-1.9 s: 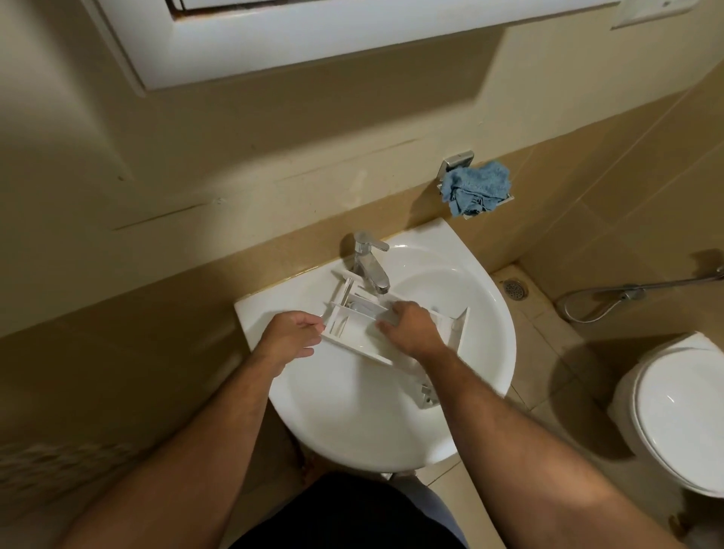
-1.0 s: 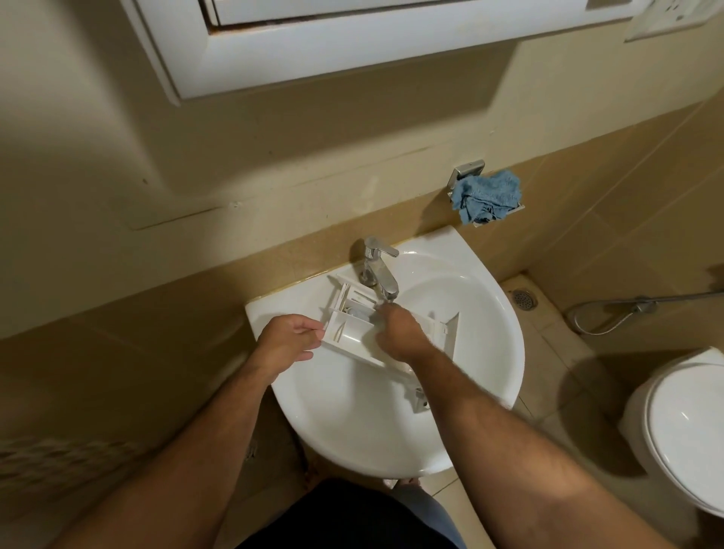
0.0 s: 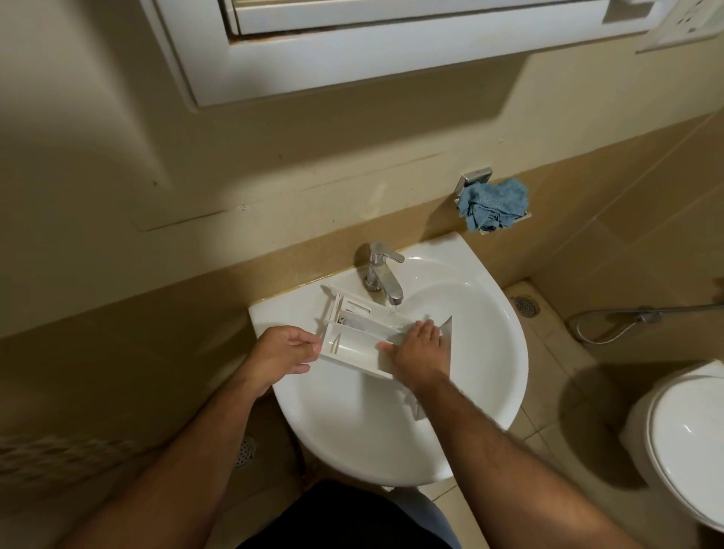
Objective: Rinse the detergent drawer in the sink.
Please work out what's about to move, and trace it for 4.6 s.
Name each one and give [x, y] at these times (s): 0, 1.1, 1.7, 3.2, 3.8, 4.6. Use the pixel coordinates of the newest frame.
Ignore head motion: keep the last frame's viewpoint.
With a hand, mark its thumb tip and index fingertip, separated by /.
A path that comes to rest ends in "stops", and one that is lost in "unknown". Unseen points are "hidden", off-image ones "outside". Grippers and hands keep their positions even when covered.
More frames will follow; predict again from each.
white plastic detergent drawer: [387, 341] [420, 345] [442, 339] [438, 317] [452, 312] [439, 330]
left hand: [320, 347]/[319, 342] [389, 332]/[368, 304] [417, 322]/[382, 296] [371, 302]/[366, 294] [388, 313]/[385, 309] [368, 315]/[376, 325]
right hand: [385, 340]/[419, 321] [472, 323]/[473, 309] [487, 314]/[491, 288] [489, 293]/[492, 272] [505, 277]/[510, 256] [486, 300]/[486, 288]

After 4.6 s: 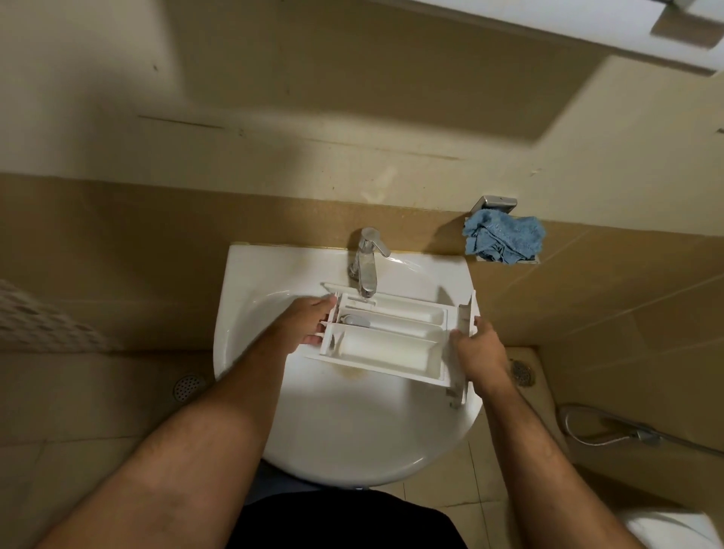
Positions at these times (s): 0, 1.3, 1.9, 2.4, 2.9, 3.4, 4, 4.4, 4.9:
white plastic detergent drawer: [398, 338] [317, 320] [333, 353] [346, 360] [354, 360] [376, 364] [381, 354] [378, 355] [369, 358]
left hand: [335, 295]/[340, 309] [255, 232]/[273, 263] [288, 272]/[294, 316] [304, 336]/[313, 331] [313, 340]/[319, 340] [345, 355]/[350, 355] [320, 298]/[323, 304] [339, 300]/[335, 295] [328, 300]/[325, 294]
right hand: [458, 329]/[465, 319] [375, 325]/[372, 328] [388, 324]/[391, 327] [401, 339]/[409, 344] [427, 342]/[417, 349] [406, 336]/[404, 353] [405, 328]/[400, 330] [403, 330]/[396, 329] [352, 290]/[365, 314]

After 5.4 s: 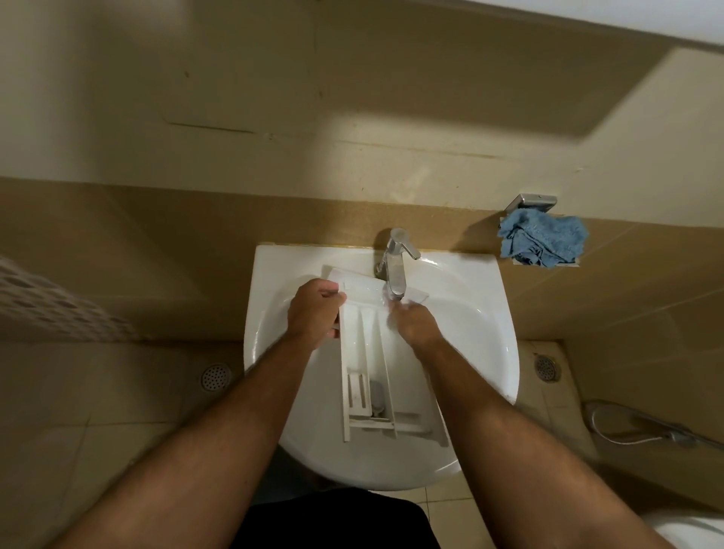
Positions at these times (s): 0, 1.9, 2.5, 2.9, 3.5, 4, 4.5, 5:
white plastic detergent drawer: [385, 362] [365, 334] [391, 352] [424, 357] [422, 355] [391, 351] [424, 355] [427, 348]
left hand: [343, 293]/[340, 285] [343, 308]/[345, 315] [365, 299]/[369, 296] [384, 299]/[389, 305] [382, 301]/[383, 313] [350, 293]/[350, 311] [359, 287]/[363, 297] [384, 291]/[383, 301]
right hand: [391, 297]/[389, 323] [400, 305]/[401, 308] [426, 306]/[428, 306] [448, 311]/[451, 311] [448, 320]/[453, 320] [422, 317]/[424, 321] [447, 318]/[445, 322] [442, 390]/[444, 358]

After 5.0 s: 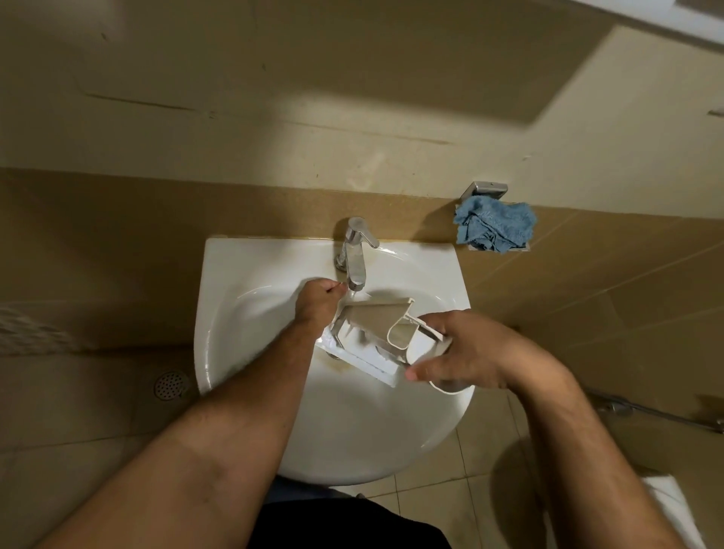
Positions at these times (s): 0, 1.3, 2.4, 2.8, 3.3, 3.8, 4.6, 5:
white plastic detergent drawer: [388, 337] [397, 323] [409, 337] [412, 325] [393, 330] [382, 323] [344, 317] [330, 313]
left hand: [344, 283]/[344, 294] [338, 305]/[340, 300] [351, 287]/[349, 297] [343, 318]/[346, 323] [331, 298]/[332, 305] [324, 298]/[331, 303] [291, 277]/[291, 299] unknown
right hand: [402, 377]/[404, 345] [416, 339]/[430, 335] [447, 292]/[457, 288] [453, 289]/[467, 291] [455, 303]/[449, 312] [450, 307]/[438, 319] [365, 283]/[378, 290] [362, 292]/[368, 293]

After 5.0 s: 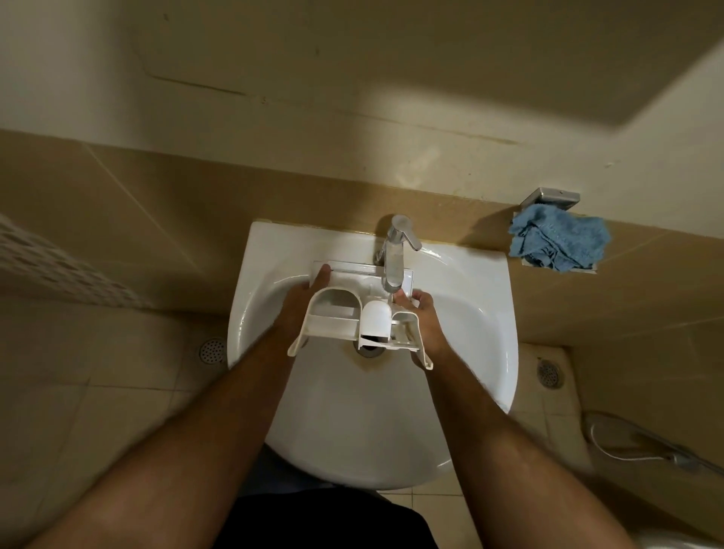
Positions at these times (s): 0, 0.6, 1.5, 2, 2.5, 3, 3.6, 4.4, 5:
white plastic detergent drawer: [362, 311] [380, 317] [396, 384] [383, 346] [389, 319] [370, 315] [377, 318] [382, 315] [346, 294]
right hand: [397, 295]/[404, 296] [403, 291]/[410, 298] [404, 355]/[400, 333] [386, 323]/[389, 306] [374, 313]/[386, 285] [380, 290]/[382, 297] [377, 306]/[405, 286] [376, 316]/[407, 291] [359, 304]/[409, 279]

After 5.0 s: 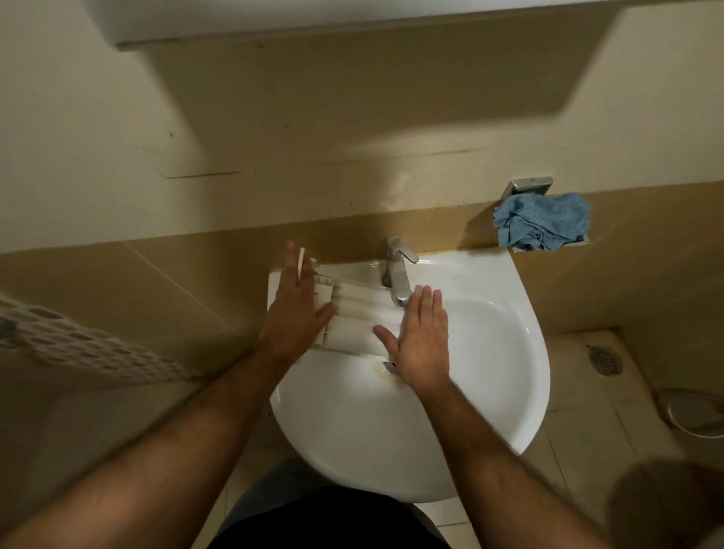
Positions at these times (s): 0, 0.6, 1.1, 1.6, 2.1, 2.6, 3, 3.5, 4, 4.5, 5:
white plastic detergent drawer: [362, 317] [403, 324] [394, 316] [402, 315] [389, 321] [390, 317] [372, 319] [357, 319] [410, 316] [414, 310] [402, 328]
left hand: [335, 302]/[305, 250] [377, 305]/[349, 254] [369, 307]/[330, 266] [372, 316]/[340, 271] [354, 322]/[321, 279] [357, 327]/[319, 288] [334, 335]/[292, 297] [316, 306]/[287, 261] [369, 330]/[337, 280] [374, 329]/[345, 277] [353, 342]/[333, 285]
right hand: [377, 324]/[418, 292] [381, 350]/[396, 317] [402, 341]/[428, 306] [418, 348]/[436, 308] [429, 352]/[445, 319] [416, 330]/[411, 334] [402, 335]/[408, 346] [424, 331]/[399, 355] [439, 316]/[439, 325] [401, 329]/[407, 346] [455, 312]/[449, 339]

